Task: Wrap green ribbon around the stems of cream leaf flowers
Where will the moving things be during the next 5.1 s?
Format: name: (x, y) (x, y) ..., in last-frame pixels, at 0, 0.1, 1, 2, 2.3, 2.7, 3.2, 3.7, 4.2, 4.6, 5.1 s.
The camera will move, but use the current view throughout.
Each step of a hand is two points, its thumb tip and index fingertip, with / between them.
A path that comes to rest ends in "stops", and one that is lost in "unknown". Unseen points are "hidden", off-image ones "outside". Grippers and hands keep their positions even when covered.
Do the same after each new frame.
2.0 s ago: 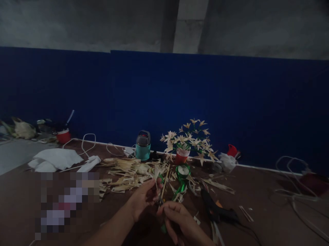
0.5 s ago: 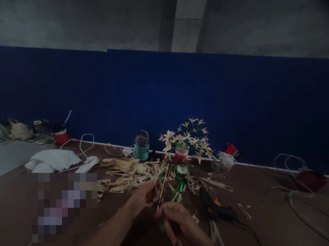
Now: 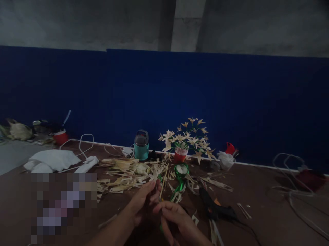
cream leaf flower on a thin stem: (161, 189) (161, 189) (161, 189) (159, 183) (158, 182) (158, 180) (158, 181) (160, 183) (158, 183) (157, 175) (172, 167)
shiny green ribbon strip: (171, 200) (171, 199) (172, 198) (174, 194) (174, 194) (175, 194) (175, 193) (177, 191) (176, 191) (171, 205) (173, 205)
left hand: (155, 181)/(160, 185) (155, 181)/(160, 185) (155, 182)/(160, 185) (159, 183)/(162, 186) (161, 185)/(163, 193) (159, 185)/(162, 190) (162, 186)/(164, 191) (165, 191)/(168, 192) (163, 188)/(166, 193) (161, 182)/(164, 188) (169, 172)/(171, 180)
right hand: (163, 207)/(155, 213) (163, 207)/(154, 214) (163, 207)/(154, 214) (161, 204)/(157, 206) (162, 201)/(161, 210) (163, 201)/(161, 209) (163, 201)/(161, 209) (164, 198)/(164, 206) (163, 202)/(159, 200) (169, 196)/(165, 197) (183, 179)/(179, 177)

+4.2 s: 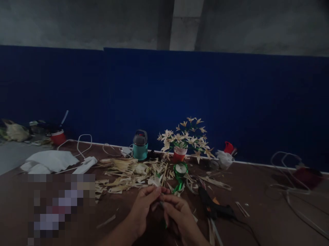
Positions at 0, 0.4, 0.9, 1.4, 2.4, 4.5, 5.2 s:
cream leaf flower on a thin stem: (157, 182) (156, 175) (170, 167) (171, 162) (179, 175) (181, 170) (172, 177)
shiny green ribbon strip: (175, 191) (170, 205) (172, 205) (175, 198) (174, 202) (172, 197) (171, 199)
black hot glue gun: (213, 206) (213, 206) (213, 206) (213, 206) (213, 206) (208, 193) (191, 194)
left hand: (161, 188)/(165, 192) (160, 182)/(163, 187) (167, 172)/(170, 180) (170, 169)/(167, 175) (172, 181)/(175, 182) (171, 176)/(170, 179) (167, 178)/(171, 181)
right hand: (162, 202)/(158, 200) (168, 196)/(164, 197) (182, 178)/(178, 177) (175, 177)/(172, 171) (176, 182)/(175, 178) (215, 201)/(206, 188) (187, 196)/(192, 198)

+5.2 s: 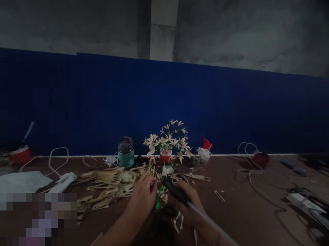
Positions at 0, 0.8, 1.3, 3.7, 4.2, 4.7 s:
cream leaf flower on a thin stem: (158, 180) (159, 182) (159, 182) (162, 182) (165, 173) (157, 177)
black hot glue gun: (176, 192) (176, 192) (175, 193) (202, 182) (192, 197) (196, 196)
left hand: (154, 182)/(157, 184) (155, 183)/(158, 186) (155, 184)/(159, 186) (156, 187)/(159, 191) (155, 179)/(155, 182) (151, 185)/(149, 188)

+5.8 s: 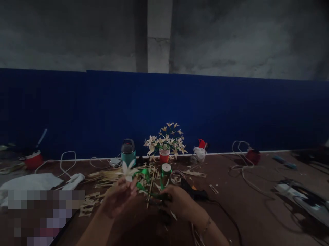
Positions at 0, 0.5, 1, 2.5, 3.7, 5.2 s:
cream leaf flower on a thin stem: (128, 172) outside hidden (151, 234) outside (155, 213)
shiny green ribbon strip: (144, 181) (137, 199) (138, 221) (142, 222) (158, 215) outside
green ribbon spool: (166, 171) (166, 170) (164, 173) (160, 176) stops
left hand: (128, 186)/(128, 188) outside unknown

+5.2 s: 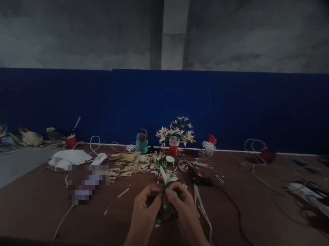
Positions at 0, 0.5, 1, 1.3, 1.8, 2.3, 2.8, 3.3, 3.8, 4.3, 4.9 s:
cream leaf flower on a thin stem: (167, 178) (168, 178) (168, 179) (168, 178) (173, 163) (171, 150) (172, 150) (172, 146) (167, 146) (164, 144) (164, 144)
shiny green ribbon strip: (166, 205) (167, 204) (165, 206) (165, 205) (172, 181) (172, 167) (172, 167) (168, 165) stops
left hand: (164, 193)/(162, 196) (166, 192)/(164, 197) (165, 188)/(163, 198) (165, 187)/(158, 196) (168, 168)/(165, 173) (168, 156)/(166, 160) (168, 156)/(167, 160) (165, 150)/(165, 151) (166, 149)/(165, 151) (165, 146)/(162, 151) (162, 146)/(162, 149)
right hand: (167, 190)/(170, 193) (167, 187)/(171, 193) (168, 188)/(171, 194) (167, 187)/(169, 188) (170, 170)/(169, 165) (170, 155)/(170, 152) (170, 155)/(169, 155) (169, 149)/(170, 150) (166, 149)/(166, 150) (167, 148)/(169, 151) (167, 148)/(169, 151)

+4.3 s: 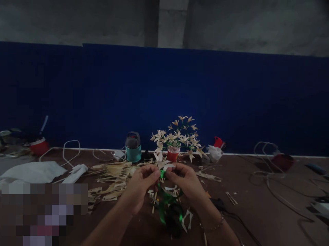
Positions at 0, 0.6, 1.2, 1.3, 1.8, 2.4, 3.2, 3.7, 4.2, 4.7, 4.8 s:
cream leaf flower on a thin stem: (162, 164) (161, 162) (161, 162) (161, 162) (162, 165) (161, 164) (170, 169) (171, 168) (173, 164) (173, 162) (172, 161)
shiny green ribbon strip: (166, 200) (166, 201) (165, 201) (165, 200) (166, 201) (167, 203) (168, 212) (168, 207) (168, 203) stops
left hand: (163, 170)/(158, 177) (159, 168)/(158, 170) (161, 168)/(159, 171) (160, 168)/(159, 171) (161, 171)/(158, 176) (162, 172)/(159, 176) (169, 180)/(162, 182) (166, 178)/(165, 180) (164, 178)/(163, 172) (162, 174)/(164, 174) (162, 173)/(163, 174)

